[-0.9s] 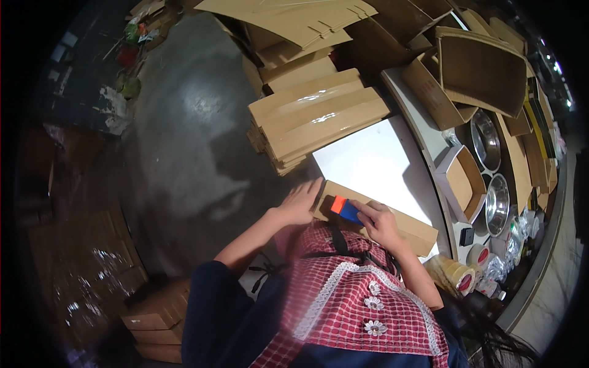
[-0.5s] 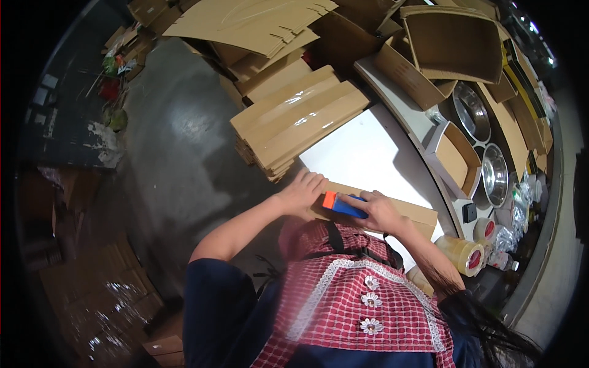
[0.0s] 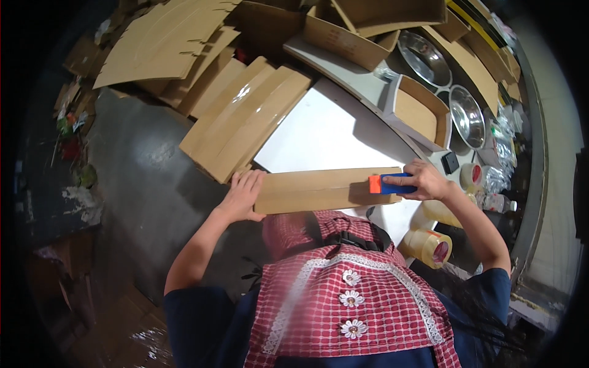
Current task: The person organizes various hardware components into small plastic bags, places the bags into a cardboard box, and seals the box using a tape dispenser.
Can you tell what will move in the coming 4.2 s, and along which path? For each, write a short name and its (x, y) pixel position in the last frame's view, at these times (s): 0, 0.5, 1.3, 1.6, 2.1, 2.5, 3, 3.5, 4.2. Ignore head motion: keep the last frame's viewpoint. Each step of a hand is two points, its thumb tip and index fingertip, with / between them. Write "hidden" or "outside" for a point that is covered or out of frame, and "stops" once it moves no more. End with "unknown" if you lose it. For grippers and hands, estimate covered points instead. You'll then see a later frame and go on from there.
long narrow cardboard box: (328, 190) (327, 189) (319, 186) (323, 190) (325, 186) (332, 186) (327, 187) (330, 195) (319, 206)
blue and orange tape dispenser: (393, 184) (389, 185) (378, 186) (380, 187) (378, 185) (340, 197) (295, 210) stops
left hand: (261, 216)/(262, 174) (259, 215)/(261, 172) (349, 210)/(359, 167) (365, 208)/(366, 171) (359, 207)/(367, 171) (349, 164)/(357, 164) (378, 180)/(389, 172) (376, 186)/(374, 180) (363, 212)/(363, 209)
right hand: (403, 196)/(387, 179) (400, 195)/(385, 180) (389, 197)/(378, 178) (395, 199)/(382, 181) (394, 195)/(389, 183) (325, 204)/(325, 194) (379, 201)/(390, 201) (380, 204)/(378, 204) (357, 225)/(356, 230)

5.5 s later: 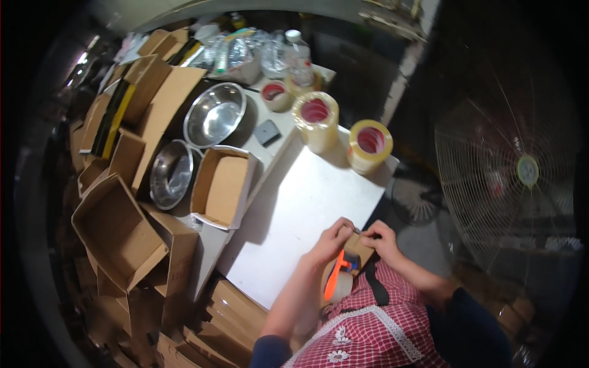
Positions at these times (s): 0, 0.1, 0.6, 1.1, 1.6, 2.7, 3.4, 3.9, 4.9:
long narrow cardboard box: (333, 271) (334, 270) (350, 252) (307, 298) (285, 310) (260, 340) (268, 305) (259, 290) (250, 330)
blue and orange tape dispenser: (341, 277) (341, 277) (343, 256) (343, 253) (288, 246) (262, 295) (316, 178) (320, 187) (320, 187)
left hand: (352, 232)/(351, 230) (354, 234)/(352, 231) (352, 231)/(348, 230) (327, 243)/(328, 226) (261, 261)/(268, 253) (232, 341)/(252, 323) (265, 316)/(252, 293) (273, 306)/(258, 306) (235, 336)/(235, 336)
right hand: (362, 241)/(364, 236) (362, 241)/(364, 236) (322, 303)/(319, 296) (358, 267)/(313, 261) (266, 322)/(260, 277) (255, 308)/(256, 289) (327, 202)/(309, 191) (300, 266)/(289, 262) (333, 251)/(331, 252)

